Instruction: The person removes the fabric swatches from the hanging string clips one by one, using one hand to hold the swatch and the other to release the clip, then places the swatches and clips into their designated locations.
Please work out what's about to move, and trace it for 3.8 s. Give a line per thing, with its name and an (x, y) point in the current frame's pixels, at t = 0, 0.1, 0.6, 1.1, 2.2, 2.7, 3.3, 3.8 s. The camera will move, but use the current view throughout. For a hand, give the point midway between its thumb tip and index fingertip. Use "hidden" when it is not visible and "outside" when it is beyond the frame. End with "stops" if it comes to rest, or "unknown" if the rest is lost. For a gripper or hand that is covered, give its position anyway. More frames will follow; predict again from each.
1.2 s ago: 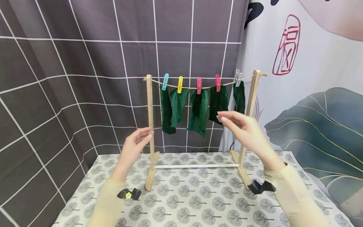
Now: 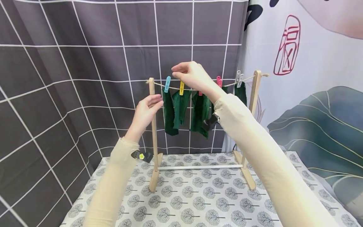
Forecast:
narrow dark green fabric swatch: (168, 113) (168, 113) (170, 114) (169, 117) (171, 117) (168, 116) (165, 121) (165, 124)
light blue clothespin: (167, 84) (167, 84) (167, 85) (167, 85) (167, 85) (167, 85) (169, 82) (175, 75)
right hand: (175, 71) (174, 71) (171, 77) (169, 78) (169, 79) (169, 78) (171, 75) (178, 69)

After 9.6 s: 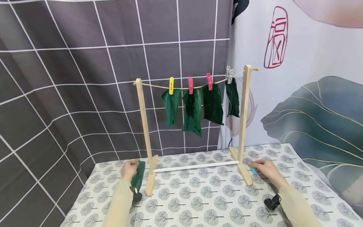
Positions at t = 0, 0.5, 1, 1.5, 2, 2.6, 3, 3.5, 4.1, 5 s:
left hand: (138, 164) (137, 165) (137, 166) (137, 166) (135, 162) (127, 132) (121, 116) (138, 116) (155, 114) (168, 104)
right hand: (255, 164) (255, 165) (256, 164) (257, 163) (261, 157) (271, 124) (272, 103) (245, 92) (207, 80) (179, 75)

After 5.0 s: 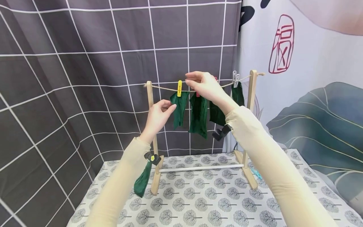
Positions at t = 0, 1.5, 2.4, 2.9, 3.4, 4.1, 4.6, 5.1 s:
tapered green fabric swatch: (179, 108) (176, 111) (173, 111) (170, 111) (159, 107) (154, 122) (136, 143) (124, 159)
yellow clothespin: (179, 88) (178, 90) (179, 90) (179, 86) (180, 82) (191, 86) (223, 108) (263, 122)
left hand: (176, 105) (172, 103) (170, 98) (169, 97) (158, 92) (155, 108) (135, 129) (123, 146)
right hand: (188, 79) (179, 84) (180, 83) (181, 80) (181, 75) (196, 80) (227, 101) (269, 117)

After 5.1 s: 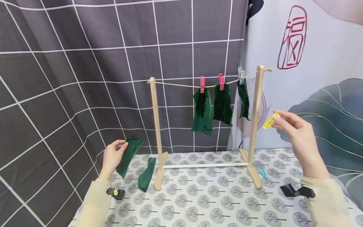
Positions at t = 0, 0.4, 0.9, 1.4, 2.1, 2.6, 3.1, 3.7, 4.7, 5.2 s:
tapered green fabric swatch: (129, 155) (130, 161) (131, 167) (133, 170) (137, 171) (137, 171) (136, 172) (136, 171) (133, 173) (133, 173)
yellow clothespin: (271, 121) (288, 133) (294, 144) (296, 149) (283, 166) (276, 171) (273, 173) stops
left hand: (127, 143) (128, 150) (129, 157) (131, 161) (134, 164) (136, 165) (136, 166) (137, 166) (133, 166) (131, 155)
right hand: (277, 116) (296, 129) (299, 139) (299, 145) (287, 159) (279, 164) (275, 168) (275, 168) (280, 170) (288, 164)

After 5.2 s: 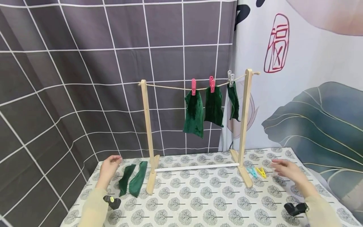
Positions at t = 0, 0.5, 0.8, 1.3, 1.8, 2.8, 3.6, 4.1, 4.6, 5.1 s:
left hand: (122, 159) (129, 146) (139, 143) (153, 138) (168, 125) (190, 107) (189, 107) (188, 107) (187, 106) (186, 103)
right hand: (276, 162) (271, 152) (262, 148) (246, 135) (228, 109) (200, 79) (196, 81) (194, 83) (195, 81) (197, 79)

